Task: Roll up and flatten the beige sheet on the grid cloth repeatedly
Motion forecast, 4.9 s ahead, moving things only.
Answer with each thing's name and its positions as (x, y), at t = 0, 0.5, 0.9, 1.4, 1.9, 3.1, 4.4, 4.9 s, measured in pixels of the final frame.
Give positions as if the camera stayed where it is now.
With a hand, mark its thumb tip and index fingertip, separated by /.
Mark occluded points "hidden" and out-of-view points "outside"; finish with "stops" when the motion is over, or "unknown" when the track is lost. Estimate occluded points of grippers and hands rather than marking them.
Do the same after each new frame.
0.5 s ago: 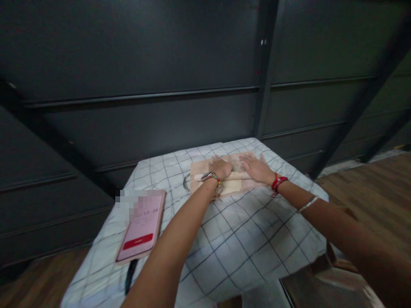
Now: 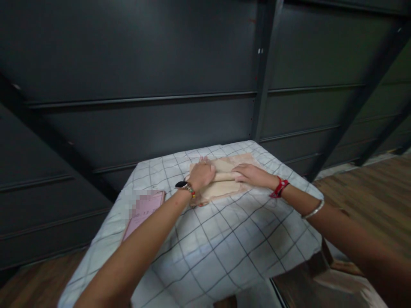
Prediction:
wooden rolling pin: (227, 176) (225, 181) (225, 177) (227, 180) (224, 179) (219, 175) (219, 176) (219, 169)
left hand: (212, 167)/(210, 166) (213, 170)/(211, 166) (214, 172)/(210, 166) (216, 171)/(214, 164) (216, 177)/(214, 171) (199, 177)/(195, 181) (204, 174)/(196, 180) (203, 171)/(196, 177)
right hand: (234, 179)/(231, 176) (236, 173)/(229, 167) (238, 171)/(230, 165) (237, 172)/(229, 166) (235, 167)/(229, 162) (234, 166)/(227, 161) (232, 168)/(227, 164) (230, 163)/(226, 159)

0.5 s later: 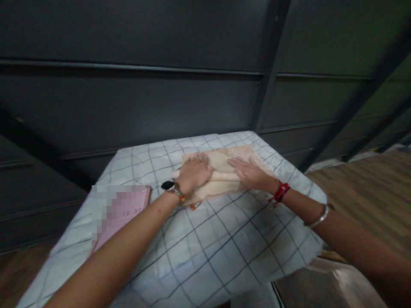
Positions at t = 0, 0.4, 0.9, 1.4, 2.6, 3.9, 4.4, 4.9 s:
wooden rolling pin: (222, 176) (222, 171) (224, 175) (221, 174) (215, 169) (216, 170) (216, 163) (213, 169)
left hand: (209, 164)/(207, 159) (209, 165)/(205, 158) (212, 165)/(210, 157) (213, 172)/(210, 165) (192, 171)/(187, 175) (198, 168)/(189, 173) (197, 165)/(189, 170) (194, 169)/(189, 171)
right hand: (235, 168)/(226, 161) (238, 166)/(228, 158) (236, 167)/(228, 159) (234, 161)/(227, 155) (233, 160)/(225, 154) (231, 162)/(224, 157) (228, 157)/(223, 152) (227, 164)/(220, 157)

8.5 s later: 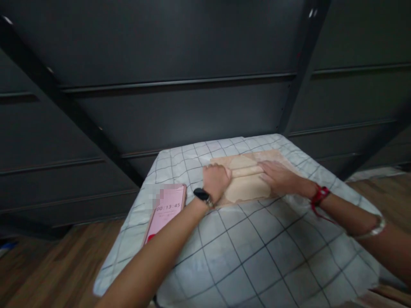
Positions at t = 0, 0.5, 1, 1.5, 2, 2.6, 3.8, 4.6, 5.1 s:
wooden rolling pin: (247, 171) (244, 168) (248, 175) (239, 188) (238, 184) (238, 184) (234, 199) (233, 177) (232, 172)
left hand: (226, 170)/(221, 174) (227, 169)/(221, 174) (227, 175)/(222, 177) (218, 179)/(214, 181) (216, 179)/(212, 183) (215, 181)/(211, 186) (211, 199)/(207, 201) (212, 175)/(210, 178) (214, 175)/(209, 177)

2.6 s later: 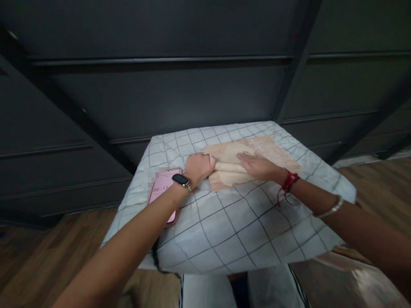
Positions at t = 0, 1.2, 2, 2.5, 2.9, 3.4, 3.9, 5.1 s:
wooden rolling pin: (231, 168) (227, 180) (227, 162) (226, 157) (223, 169) (225, 160) (227, 172) (226, 175)
left hand: (210, 165)/(205, 170) (206, 181)/(202, 183) (207, 159)/(204, 163) (208, 159)/(203, 162) (204, 162)/(201, 164) (203, 161)/(200, 166) (205, 170)/(202, 174) (201, 165)/(199, 171)
right hand: (242, 169)/(234, 165) (244, 185)/(239, 177) (233, 158)/(228, 157) stops

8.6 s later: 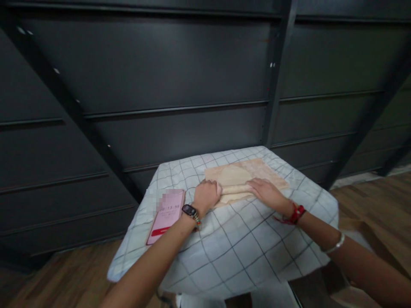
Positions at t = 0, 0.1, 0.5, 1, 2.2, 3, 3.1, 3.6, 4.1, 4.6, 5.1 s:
wooden rolling pin: (236, 189) (236, 189) (237, 186) (241, 190) (244, 187) (233, 183) (233, 187) (234, 184) (232, 182) (225, 179) (223, 170)
left hand: (218, 184)/(214, 188) (218, 184)/(214, 190) (221, 187)/(216, 194) (224, 187)/(218, 190) (232, 183)/(227, 188) (218, 179)/(218, 173) (217, 179)/(218, 176) (218, 176)/(218, 170) (217, 182)/(214, 184) (209, 180)/(206, 182) unknown
right hand: (248, 187)/(245, 187) (248, 186)/(244, 185) (251, 188)/(245, 183) (255, 192)/(248, 185) (257, 187)/(252, 181) (239, 176)/(232, 172) (239, 177)/(233, 172) (238, 174)/(232, 169) (238, 183)/(235, 179) (227, 175)/(225, 171) (229, 169)/(228, 164)

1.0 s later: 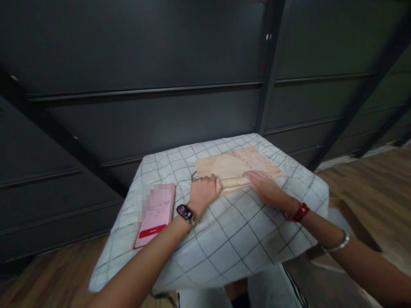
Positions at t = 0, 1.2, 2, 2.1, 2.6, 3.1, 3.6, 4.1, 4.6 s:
wooden rolling pin: (234, 181) (238, 177) (226, 174) (226, 178) (227, 175) (225, 173) (217, 170) (214, 161) (216, 172)
left hand: (217, 179)/(211, 182) (226, 174)/(219, 179) (210, 170)/(210, 164) (209, 171)/(210, 167) (210, 168)/(209, 161) (209, 173)/(205, 176) (200, 172)/(197, 174) unknown
right hand: (250, 182)/(241, 175) (251, 177)/(246, 171) (232, 167)/(225, 162) (233, 167)/(225, 162) (231, 165)/(224, 159) (232, 174)/(228, 169) (220, 165)/(217, 161) (221, 159)/(219, 153) (221, 164)/(215, 158)

